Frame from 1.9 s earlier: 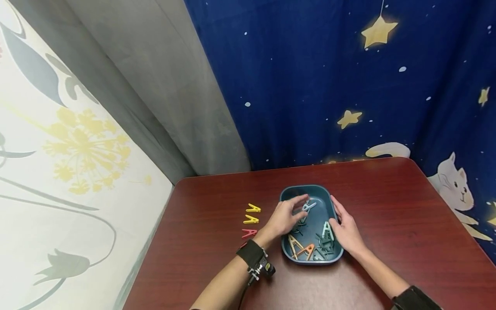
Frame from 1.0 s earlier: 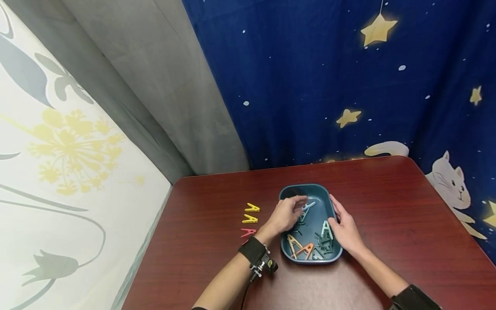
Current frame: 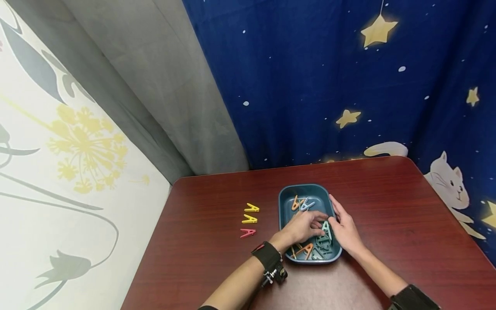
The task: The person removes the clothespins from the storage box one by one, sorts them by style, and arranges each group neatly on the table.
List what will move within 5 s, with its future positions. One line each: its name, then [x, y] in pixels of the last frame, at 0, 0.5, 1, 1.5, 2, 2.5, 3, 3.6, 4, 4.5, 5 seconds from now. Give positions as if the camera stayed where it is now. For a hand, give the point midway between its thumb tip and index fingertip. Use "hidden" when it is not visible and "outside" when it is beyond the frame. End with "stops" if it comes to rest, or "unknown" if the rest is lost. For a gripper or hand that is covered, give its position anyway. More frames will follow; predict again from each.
mint green clothespin: [326, 229] [324, 228] [323, 221] [320, 212] [310, 200] [284, 191] [258, 184] [238, 192] [231, 199] [230, 204] [234, 206]
left hand: [324, 226] [323, 226] [321, 217] [318, 208] [307, 194] [279, 186] [249, 183] [226, 192] [218, 198] [217, 202] [220, 203]

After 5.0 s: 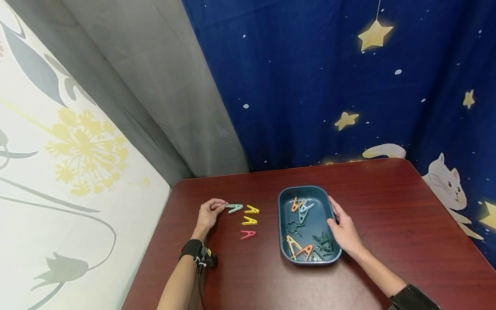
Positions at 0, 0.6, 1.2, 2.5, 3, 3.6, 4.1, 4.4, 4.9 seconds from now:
left hand: [220, 205] [221, 204] [213, 182] [285, 192] [304, 217] [305, 242] [300, 248] [298, 249] [306, 242]

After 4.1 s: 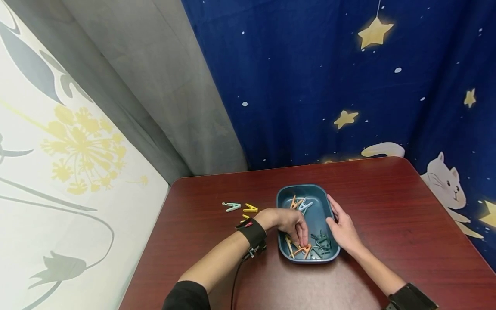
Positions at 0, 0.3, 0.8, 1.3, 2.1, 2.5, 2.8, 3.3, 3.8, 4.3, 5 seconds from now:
cream clothespin: [291, 245] [290, 247] [298, 239] [301, 230] [298, 217] [286, 207] [271, 199] [245, 192] [234, 201] [228, 215] [232, 214]
left hand: [299, 247] [297, 248] [304, 241] [307, 231] [293, 212] [282, 203] [267, 195] [238, 191] [227, 201] [221, 207] [225, 214]

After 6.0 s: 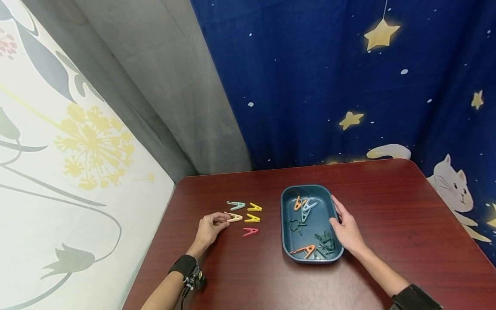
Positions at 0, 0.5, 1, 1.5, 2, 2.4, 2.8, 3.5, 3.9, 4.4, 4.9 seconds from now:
large orange clothespin: [306, 251] [306, 251] [306, 251] [306, 251] [306, 251] [306, 251] [306, 251] [306, 251] [312, 252] [316, 245] [310, 228]
left hand: [225, 222] [219, 206] [246, 176] [285, 192] [306, 217] [309, 230] [310, 239] [307, 247] [309, 249] [313, 244] [310, 229]

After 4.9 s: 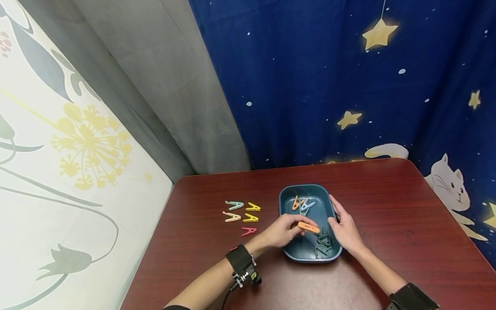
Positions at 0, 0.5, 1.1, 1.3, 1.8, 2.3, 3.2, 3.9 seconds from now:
large orange clothespin: [308, 227] [298, 215] [281, 209] [274, 209] [245, 204] [234, 217] [232, 231] [231, 231]
left hand: [308, 228] [293, 212] [271, 207] [263, 207] [236, 204] [220, 215] [217, 227] [217, 227]

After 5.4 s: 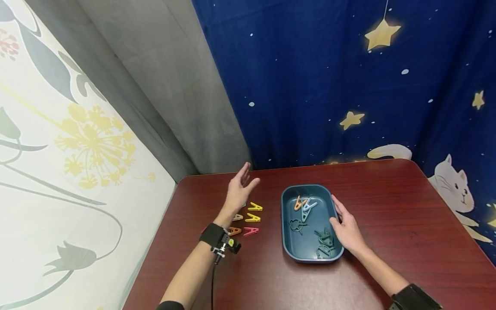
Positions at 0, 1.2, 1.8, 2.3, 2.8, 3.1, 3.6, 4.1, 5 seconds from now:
gray-green clothespin: [305, 215] hidden hidden hidden hidden hidden [315, 214] [316, 213] [321, 210]
left hand: [249, 171] [299, 195] [301, 198] [299, 199] [306, 201] [309, 201] [310, 199] [313, 200] [317, 202]

